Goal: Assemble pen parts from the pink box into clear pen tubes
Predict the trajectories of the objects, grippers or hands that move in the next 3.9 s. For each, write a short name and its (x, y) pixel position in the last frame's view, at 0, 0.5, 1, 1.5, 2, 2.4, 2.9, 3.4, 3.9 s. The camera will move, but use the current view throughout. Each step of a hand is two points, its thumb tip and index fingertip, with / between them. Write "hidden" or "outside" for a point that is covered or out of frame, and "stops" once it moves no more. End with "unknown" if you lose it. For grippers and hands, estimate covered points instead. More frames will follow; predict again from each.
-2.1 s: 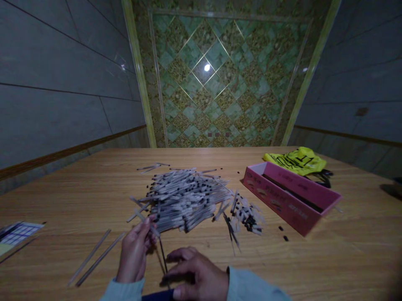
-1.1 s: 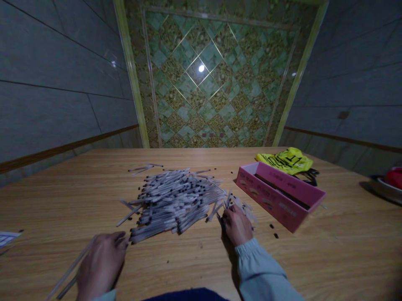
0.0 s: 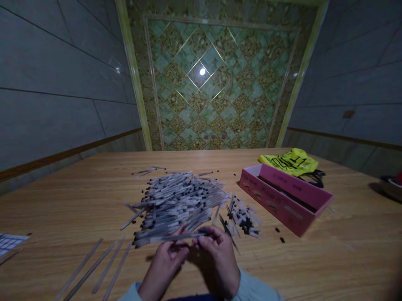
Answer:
clear pen barrel: (182, 237) (167, 235) (168, 235) (168, 236) (168, 236) (168, 235) (167, 236) (162, 234) (163, 233)
left hand: (189, 244)/(191, 236) (177, 237)/(180, 236) (177, 237)/(182, 241) (178, 238)/(182, 240) (179, 238)/(182, 240) (178, 237)/(181, 238) (178, 237)/(181, 238) (172, 234)/(176, 236) (170, 232)/(174, 233)
right hand: (199, 237)/(200, 231) (197, 237)/(188, 258) (187, 252)/(192, 259) (188, 250)/(192, 256) (190, 247)/(190, 258) (189, 251)/(192, 254) (190, 250)/(189, 258) (190, 249)/(192, 252) (193, 245)/(196, 249)

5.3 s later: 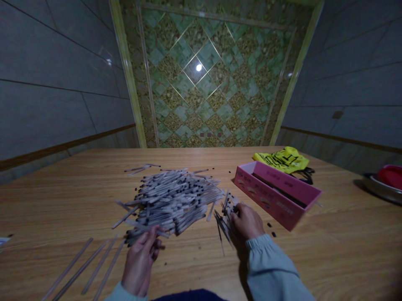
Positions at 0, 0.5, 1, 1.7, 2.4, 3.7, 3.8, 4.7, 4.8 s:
clear pen barrel: (148, 228) (172, 238) (179, 238) (181, 246) (183, 250) (182, 256) (182, 255) (173, 238) (172, 240)
left hand: (159, 231)/(159, 227) (176, 237)/(179, 234) (170, 245)/(182, 236) (179, 245)/(185, 245) (177, 252)/(185, 255) (178, 253)/(182, 261) (178, 252)/(180, 263) (173, 239)/(179, 223) (175, 243)/(180, 234)
right hand: (233, 213)/(235, 212) (203, 224)/(202, 220) (196, 228)/(200, 238) (192, 238)/(195, 257) (195, 252)/(197, 259) (192, 256)/(194, 265) (192, 256)/(195, 264) (191, 258)/(191, 268) (191, 264)/(190, 272)

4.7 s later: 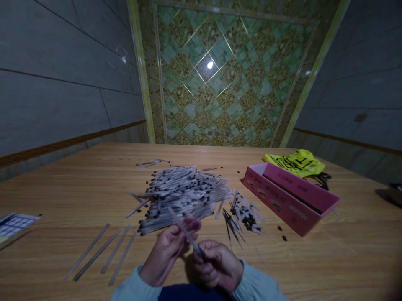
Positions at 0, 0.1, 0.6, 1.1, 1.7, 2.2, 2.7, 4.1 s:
clear pen barrel: (185, 231) (184, 233) (182, 240) (179, 230) (180, 235) (159, 226) (159, 224) hidden
left hand: (185, 232)/(190, 218) (187, 236)/(191, 228) (185, 241)/(185, 237) (184, 229)/(180, 227) (182, 233)/(183, 233) (168, 224)/(166, 223) (164, 223)/(165, 218) (130, 234)/(137, 234)
right hand: (202, 252)/(202, 261) (202, 258)/(201, 265) (202, 268)/(200, 277) (192, 247)/(198, 257) (194, 264)/(190, 272) (201, 249)/(199, 253) (236, 211)/(236, 211) (202, 228)/(197, 225)

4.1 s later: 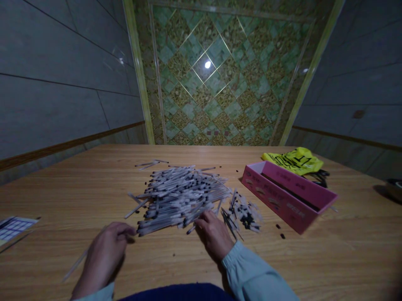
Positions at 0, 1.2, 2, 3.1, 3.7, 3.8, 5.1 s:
clear pen barrel: hidden (170, 224) (175, 228) (174, 229) (176, 236) (174, 232) (174, 232)
left hand: (128, 235)/(136, 234) (178, 227)/(178, 225) (181, 230)/(182, 229) (183, 231)/(183, 231) (181, 237)/(183, 237) (181, 234)/(182, 235) (179, 231)/(180, 230)
right hand: (201, 227)/(195, 225) (196, 231)/(194, 228) (193, 239)/(187, 253) (186, 246)/(191, 263) (198, 256)/(199, 270) (193, 252)/(195, 264) (188, 244)/(187, 263)

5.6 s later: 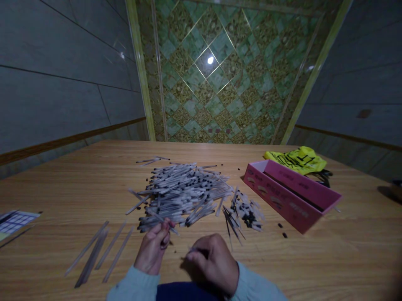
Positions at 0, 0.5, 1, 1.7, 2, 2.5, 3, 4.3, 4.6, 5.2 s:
clear pen barrel: (163, 221) (179, 221) (186, 231) (187, 233) (187, 233) (187, 233) (186, 234) (181, 236) stops
small pen tip: (189, 252) (237, 207) hidden hidden hidden hidden hidden hidden hidden hidden
left hand: (172, 223)/(173, 223) (182, 226)/(185, 231) (179, 235)/(187, 229) (180, 237)/(187, 236) (179, 236)/(187, 234) (178, 236)/(187, 234) (179, 236)/(187, 236) stops
right hand: (188, 250)/(195, 261) (238, 209)/(240, 206) (205, 221)/(212, 235) (207, 231)/(206, 229) (209, 225)/(208, 232) (208, 231)/(207, 225) (206, 230)/(206, 233) (226, 212)/(223, 211) (241, 209)/(240, 207) (241, 209)/(240, 202)

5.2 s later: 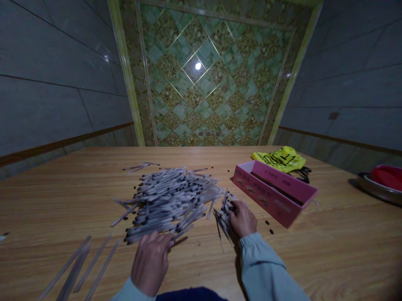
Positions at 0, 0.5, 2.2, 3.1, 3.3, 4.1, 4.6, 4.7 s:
clear pen barrel: (170, 244) (176, 241) hidden (92, 254) stops
clear pen with black end: hidden hidden hidden (175, 234) (171, 236) (178, 242) stops
right hand: (231, 210)/(230, 203) (196, 230)/(198, 240) (206, 226)/(207, 229) (184, 258)/(179, 241) (195, 230)/(192, 235) (191, 240)/(191, 240) (191, 242)/(190, 239) (191, 241)/(191, 242)

